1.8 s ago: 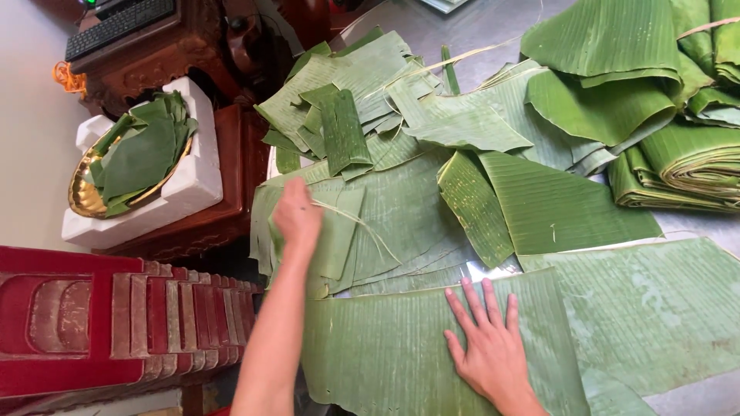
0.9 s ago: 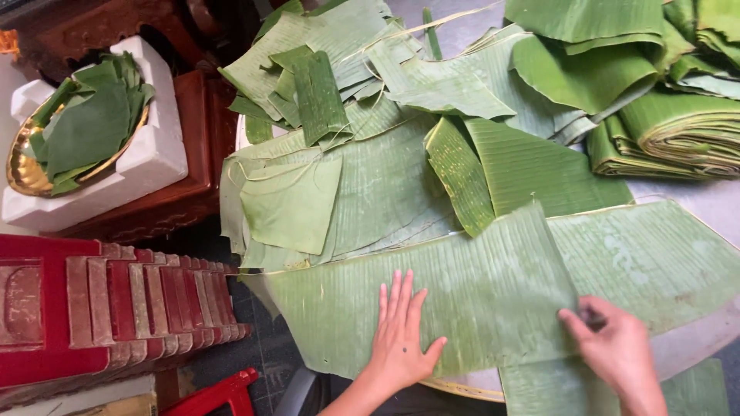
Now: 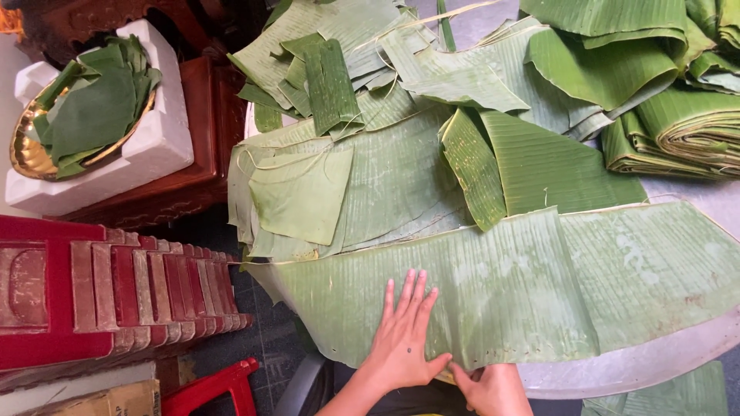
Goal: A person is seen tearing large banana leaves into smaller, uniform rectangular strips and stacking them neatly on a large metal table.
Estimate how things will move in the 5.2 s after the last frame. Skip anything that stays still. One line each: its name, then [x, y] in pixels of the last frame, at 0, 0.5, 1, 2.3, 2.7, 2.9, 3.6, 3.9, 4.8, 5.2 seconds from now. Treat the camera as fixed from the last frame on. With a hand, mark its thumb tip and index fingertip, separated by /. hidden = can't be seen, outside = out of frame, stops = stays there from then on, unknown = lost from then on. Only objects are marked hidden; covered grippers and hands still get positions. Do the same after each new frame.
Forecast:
long banana leaf: [434, 295] [430, 294] [355, 318] [417, 303] [426, 317] [430, 324] [438, 324] [453, 329] [476, 315] [470, 310]
squarish banana leaf piece: hidden hidden [540, 309] hidden [669, 408] stops
left hand: [451, 357]/[435, 286] [450, 361]/[436, 289] [433, 321]/[430, 293] [591, 317]/[581, 317] [592, 305]/[589, 302] [593, 306]/[592, 304] [535, 252]/[557, 236] [451, 243]/[464, 233] [452, 329]/[441, 305] [463, 362]/[447, 311]
right hand: [451, 366]/[465, 372] [454, 365]/[468, 371] [555, 401]/[548, 388] unknown

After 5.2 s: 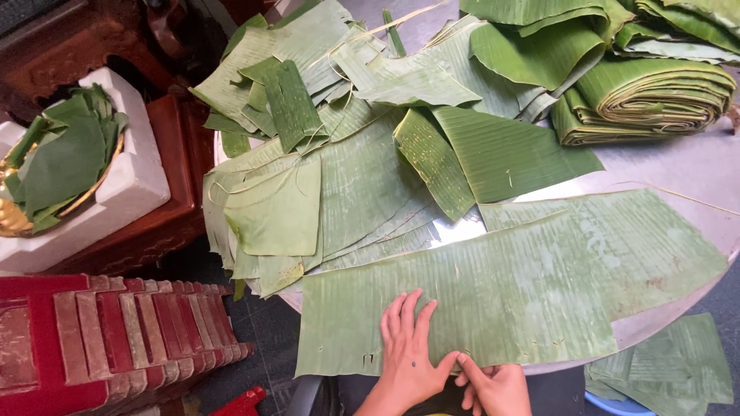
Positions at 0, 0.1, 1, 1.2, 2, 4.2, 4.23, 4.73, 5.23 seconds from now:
long banana leaf: [457, 300] [456, 300] [455, 301] [455, 302] [380, 318] [401, 303] [402, 303] stops
left hand: [456, 352]/[433, 305] [458, 353]/[433, 305] [451, 358]/[433, 303] [452, 359]/[433, 303] [444, 360]/[430, 324] [459, 314]/[442, 267] [457, 314]/[439, 266] [453, 313]/[447, 269] [444, 272]/[441, 234]
right hand: [458, 354]/[457, 385] [461, 355]/[460, 389] [454, 365]/[459, 372] [455, 369]/[462, 365] [581, 330]/[594, 358] unknown

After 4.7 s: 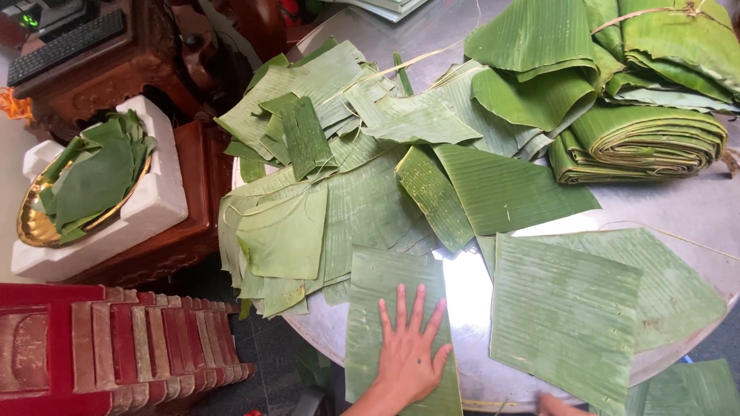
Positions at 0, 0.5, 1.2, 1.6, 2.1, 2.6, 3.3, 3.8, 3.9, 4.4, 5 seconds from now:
long banana leaf: [400, 333] [401, 334] [404, 336] [402, 325] [444, 319] [466, 333] [591, 374] [712, 413] [712, 413] hidden hidden
rectangular banana leaf piece: [564, 318] [568, 316] [589, 286] [589, 290] [589, 290] [464, 321] [590, 367] [702, 408] stops
pale tapered banana leaf: [659, 283] [659, 283] [659, 283] [659, 283] [659, 283] [659, 283] [659, 283] [659, 283] [609, 322] [644, 347] [637, 313]
dark green folded banana leaf: [488, 192] [488, 192] [488, 192] [488, 192] [488, 192] [488, 192] [488, 192] [473, 204] [465, 214] [493, 246] [481, 238]
left hand: [450, 343]/[444, 298] [443, 301]/[440, 263] [442, 291]/[441, 254] [433, 329]/[461, 323] [385, 288]/[387, 287] [399, 335]/[404, 319] [526, 295]/[539, 281] [476, 256]/[470, 247] [468, 264]/[462, 261] [469, 307]/[491, 304] [477, 295]/[479, 278]

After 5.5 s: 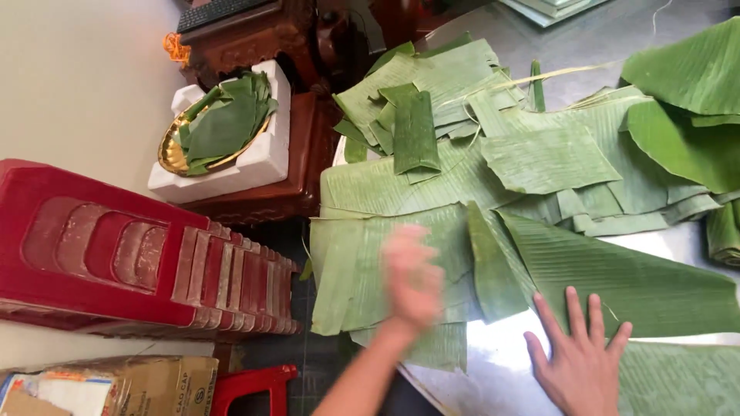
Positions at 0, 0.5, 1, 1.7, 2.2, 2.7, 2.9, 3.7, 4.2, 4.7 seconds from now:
pale tapered banana leaf: [676, 379] [676, 379] [676, 379] outside outside outside [440, 385] [413, 328] [439, 358] [444, 359]
dark green folded banana leaf: [590, 283] [611, 283] [574, 292] [619, 318] [619, 318] [625, 326] [618, 333] [627, 340] [657, 291] [682, 302]
torn banana leaves with midrib: [387, 266] [403, 265] [396, 178] [501, 213] stops
left hand: [429, 262]/[429, 246] [383, 227]/[366, 231] [444, 157]/[406, 120] outside/[626, 411] outside/[556, 400] [489, 358]/[503, 344] [457, 338]/[475, 332] [467, 353]/[478, 343] [474, 354]/[471, 339] [493, 342]/[482, 336]
right hand: [524, 333]/[536, 294] [558, 345]/[576, 314] [530, 364]/[548, 337] outside/[695, 387] outside [522, 335]/[517, 332] [504, 333]/[507, 334] [534, 354]/[521, 348] [597, 338]/[585, 344] [603, 369]/[591, 346]

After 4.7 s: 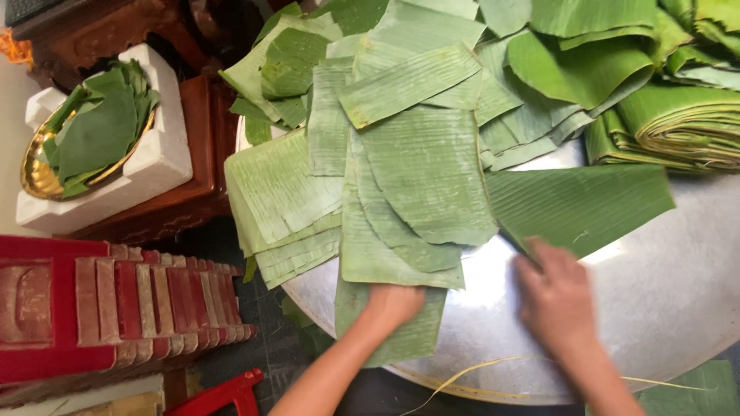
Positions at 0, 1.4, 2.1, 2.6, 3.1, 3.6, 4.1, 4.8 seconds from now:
pale tapered banana leaf: [387, 318] [393, 314] [402, 337] [424, 342] [397, 336] [368, 351] [354, 359] [359, 336]
narrow green leaf strip: hidden hidden hidden hidden [502, 328] [526, 319] [564, 306] [564, 306]
left hand: [434, 288]/[424, 286] [433, 290]/[427, 290] [411, 308]/[434, 294] [414, 315]/[415, 286] [414, 312]/[408, 296] [412, 315]/[409, 296] [434, 319]/[423, 321] [498, 262]/[514, 244]
right hand: [526, 284]/[513, 267] [526, 348]/[508, 335] [592, 337]/[571, 320] [475, 335]/[477, 333] [568, 312]/[560, 293] [506, 310]/[499, 317] [425, 364]/[441, 324] [422, 356]/[435, 318]

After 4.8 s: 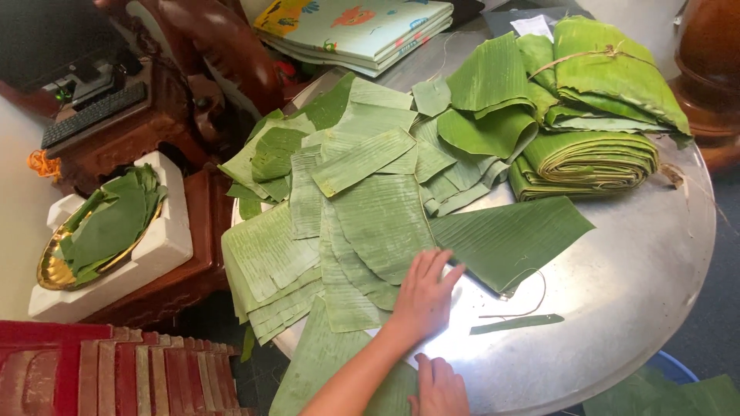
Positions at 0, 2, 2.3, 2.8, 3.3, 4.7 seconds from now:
pale tapered banana leaf: [341, 376] [432, 332] [428, 321] [441, 323] [369, 310] [369, 338]
left hand: [449, 289]/[458, 271] [338, 272]/[332, 280] [365, 279]/[363, 269] [358, 276]/[359, 268] [458, 367]/[466, 312] [410, 290]/[397, 259]
right hand: [413, 403]/[419, 360] [622, 325]/[616, 316] [469, 343]/[486, 304] [557, 349]/[555, 361] [496, 402]/[506, 405] [406, 251]/[396, 247]

